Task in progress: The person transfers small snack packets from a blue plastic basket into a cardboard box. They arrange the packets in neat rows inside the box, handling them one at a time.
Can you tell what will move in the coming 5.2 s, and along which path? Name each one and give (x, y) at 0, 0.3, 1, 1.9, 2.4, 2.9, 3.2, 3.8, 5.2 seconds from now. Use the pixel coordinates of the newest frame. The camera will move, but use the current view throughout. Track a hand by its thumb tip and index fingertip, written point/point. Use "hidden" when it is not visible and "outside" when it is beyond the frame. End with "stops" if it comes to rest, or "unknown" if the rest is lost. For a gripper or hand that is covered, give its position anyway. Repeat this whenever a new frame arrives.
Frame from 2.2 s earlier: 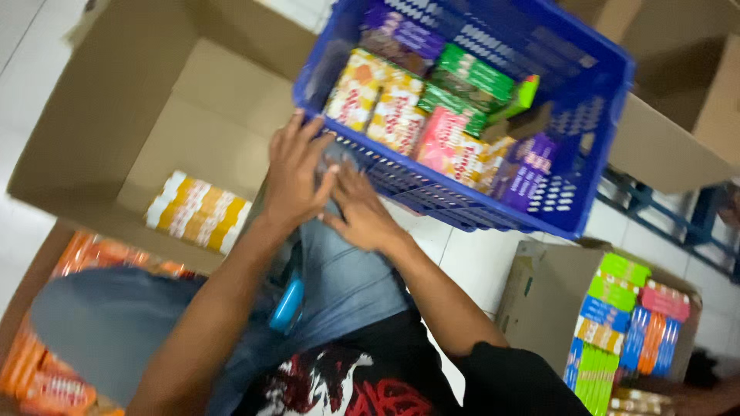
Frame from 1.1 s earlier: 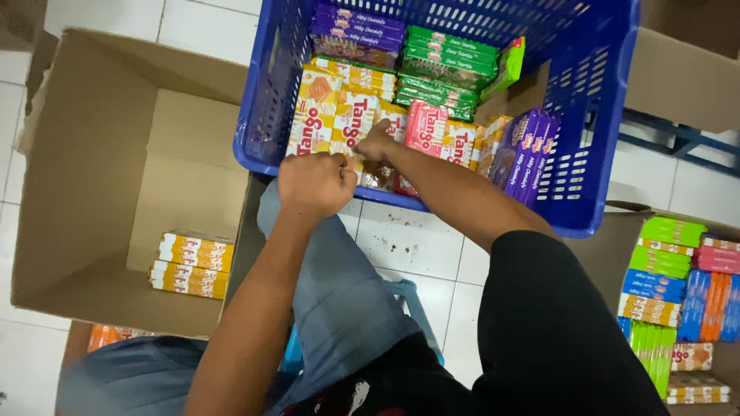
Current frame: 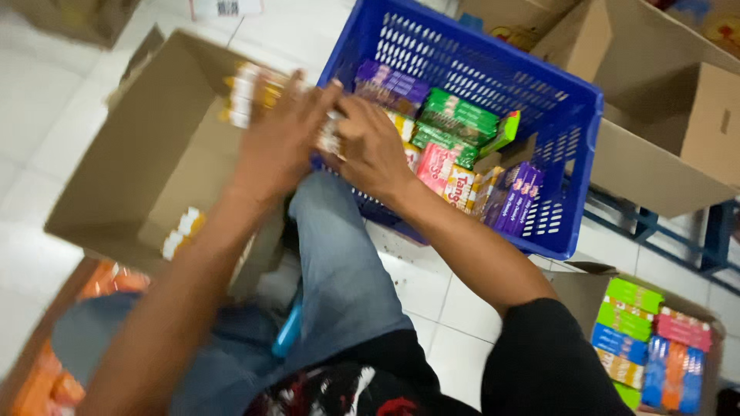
blue plastic basket: (462, 127) (457, 151) (398, 138) (397, 134) (405, 138) (441, 139) (449, 133) (447, 127) (455, 134)
bunch of yellow Tango packets: (283, 106) (156, 150) (228, 206) (227, 213) (230, 202) stops
bunch of yellow Tango packets: (354, 126) (354, 126) (354, 126) (354, 126) (354, 126) (354, 126) (352, 123) (344, 127) (269, 71)
left hand: (314, 140)/(336, 86) (163, 161)/(166, 138) (249, 207)/(257, 200) (255, 241)/(238, 198) (227, 262)/(249, 243) (317, 166)/(310, 158) (367, 154)/(350, 159) (356, 157)/(336, 163) (304, 130)/(284, 107)
right hand: (313, 145)/(329, 118) (287, 175)/(274, 130) (281, 174)/(271, 150) (284, 176)/(275, 154) (283, 172)/(274, 149) (345, 112)/(346, 105) (359, 132)/(357, 125) (330, 154)/(342, 154) (296, 109)/(325, 59)

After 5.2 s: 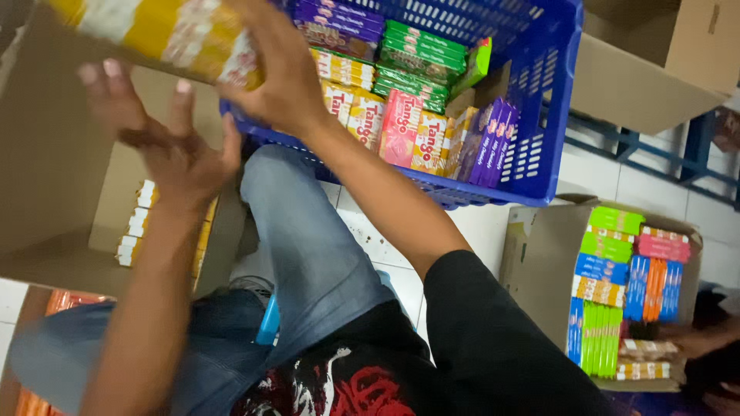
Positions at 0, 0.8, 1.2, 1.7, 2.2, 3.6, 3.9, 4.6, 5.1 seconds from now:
blue plastic basket: (410, 87) (368, 77) (355, 64) (351, 60) (362, 63) (397, 66) (392, 64) (393, 69) (402, 67)
bunch of yellow Tango packets: (162, 35) (145, 144) (187, 173) (187, 173) (189, 170) stops
stack of pink Tango packets: (400, 129) (400, 129) (400, 129) (400, 129) (400, 129) (399, 126) (437, 131) (433, 137) (428, 136)
left hand: (224, 109)/(180, 86) (147, 156)/(159, 131) (208, 189)/(210, 163) (217, 180)/(220, 155) (227, 189)/(199, 162) (311, 99)/(302, 105) (311, 98)/(299, 107) (304, 98)/(299, 102) (310, 98)/(304, 102)
right hand: (213, 80)/(229, 7) (184, 139)/(175, 102) (186, 132)/(179, 102) (186, 129)/(182, 103) (186, 129)/(188, 105) (377, 125)/(423, 86) (417, 128)/(457, 95) (416, 136)/(425, 81) (328, 106)/(339, 78)

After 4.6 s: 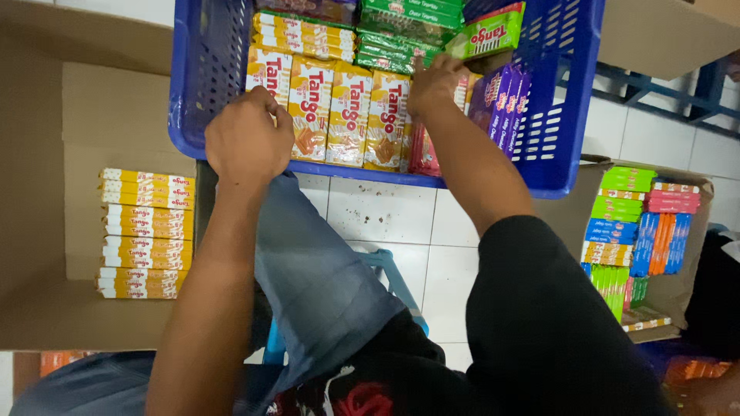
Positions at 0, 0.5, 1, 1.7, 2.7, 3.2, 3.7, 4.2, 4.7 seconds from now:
blue plastic basket: (387, 72) (397, 63) (400, 65) (402, 43) (388, 56) (398, 112) (378, 74) (353, 54) (363, 51)
bunch of yellow Tango packets: (304, 38) (304, 38) (304, 38) (302, 35) outside (72, 136) (52, 157) (160, 159) (164, 156)
left hand: (276, 112)/(272, 116) (284, 110)/(277, 116) (285, 112)/(279, 117) (290, 111)/(281, 116) (286, 112)/(273, 107) (75, 182)/outside (56, 168)/(62, 131) (177, 173)/(183, 144) (172, 175)/(187, 137)
right hand: (414, 124)/(420, 53) (306, 96)/(315, 57) (305, 92)/(306, 62) (340, 71)/(323, 32) outside (155, 160)/(145, 84) (161, 145)/(146, 102) (156, 140)/(145, 101) (162, 136)/(152, 92)

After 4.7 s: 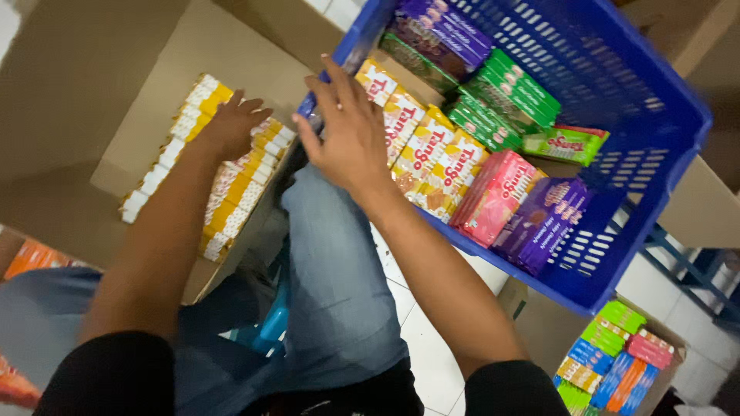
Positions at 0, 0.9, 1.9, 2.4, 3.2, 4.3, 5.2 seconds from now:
blue plastic basket: (509, 133) (519, 149) (523, 148) (536, 155) (532, 178) (480, 100) (529, 156)
pair of yellow Tango packets: (372, 87) (371, 98) (373, 101) (395, 87) (204, 26) (248, 102) (246, 101)
left hand: (241, 138)/(271, 111) (358, 114)/(372, 99) (356, 118)/(375, 101) (387, 128)/(387, 68) (132, 64)/(142, 16) (256, 109)/(268, 107) (330, 102)/(354, 89)
right hand: (296, 120)/(309, 81) (351, 137)/(346, 126) (351, 127)/(343, 124) (398, 99)/(390, 72) (310, 149)/(303, 117) (292, 121)/(296, 97) (330, 128)/(321, 112)

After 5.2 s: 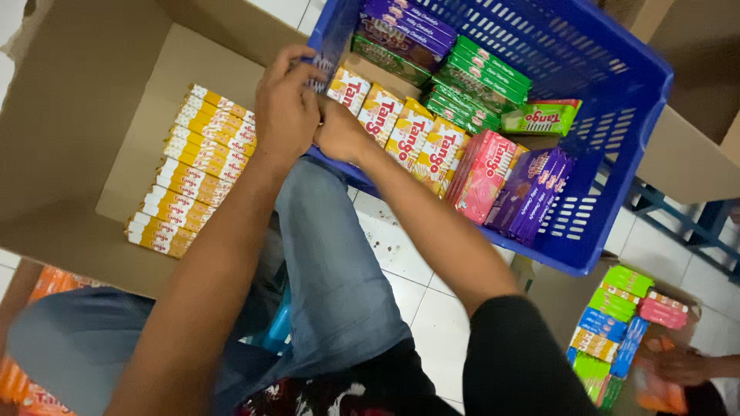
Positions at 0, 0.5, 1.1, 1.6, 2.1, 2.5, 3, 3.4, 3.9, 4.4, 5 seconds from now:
blue plastic basket: (486, 121) (487, 123) (489, 130) (494, 157) (503, 187) (480, 137) (459, 90) (450, 88) (465, 79) (491, 113) (482, 118)
yellow Tango packet: (377, 119) (369, 128) (377, 126) (409, 90) (205, 102) (141, 74) (231, 81) (242, 105) (235, 97) (236, 103) (236, 103)
left hand: (301, 98)/(321, 84) (298, 91)/(317, 82) (300, 95)/(320, 86) (326, 93)/(312, 59) (164, 121)/(217, 77) (126, 83)/(138, 65) (226, 80)/(235, 73) (249, 110)/(268, 108) (244, 115)/(261, 80) (359, 141)/(375, 126) (374, 156)/(359, 154)
right hand: (309, 125)/(298, 112) (366, 140)/(342, 123) (376, 131)/(374, 128) (408, 100)/(399, 85) (243, 125)/(208, 88) (304, 170)/(321, 129) (297, 165)/(302, 129) (307, 163)/(306, 129) (308, 164)/(305, 128) (379, 140)/(396, 123) (427, 158)/(406, 136)

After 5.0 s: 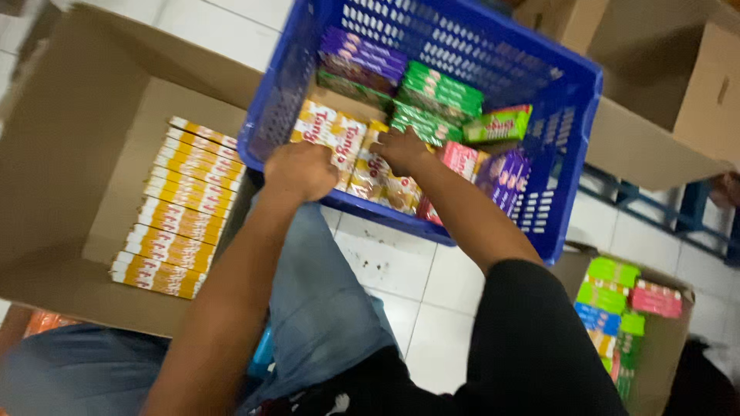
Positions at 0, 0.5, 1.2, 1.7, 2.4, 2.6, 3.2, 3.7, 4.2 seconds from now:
blue plastic basket: (425, 121) (425, 119) (425, 127) (440, 139) (423, 156) (421, 143) (405, 130) (393, 119) (393, 118)
yellow Tango packet: (369, 164) (373, 159) (378, 151) (359, 119) (122, 168) (103, 180) (150, 135) (150, 121) (154, 121)
left hand: (333, 168)/(322, 168) (327, 164)/(322, 164) (326, 162)/(325, 160) (334, 154)/(323, 107) (49, 173)/(65, 159) (46, 177)/(63, 176) (122, 152)/(129, 135) (139, 124)/(150, 112) (158, 133)/(155, 118)
right hand: (395, 168)/(373, 150) (359, 180)/(354, 175) (381, 147)/(374, 148) (379, 146)/(375, 159) (245, 157)/(231, 101) (242, 172)/(252, 123) (237, 169)/(245, 127) (235, 164)/(241, 125) (235, 162)/(243, 125)

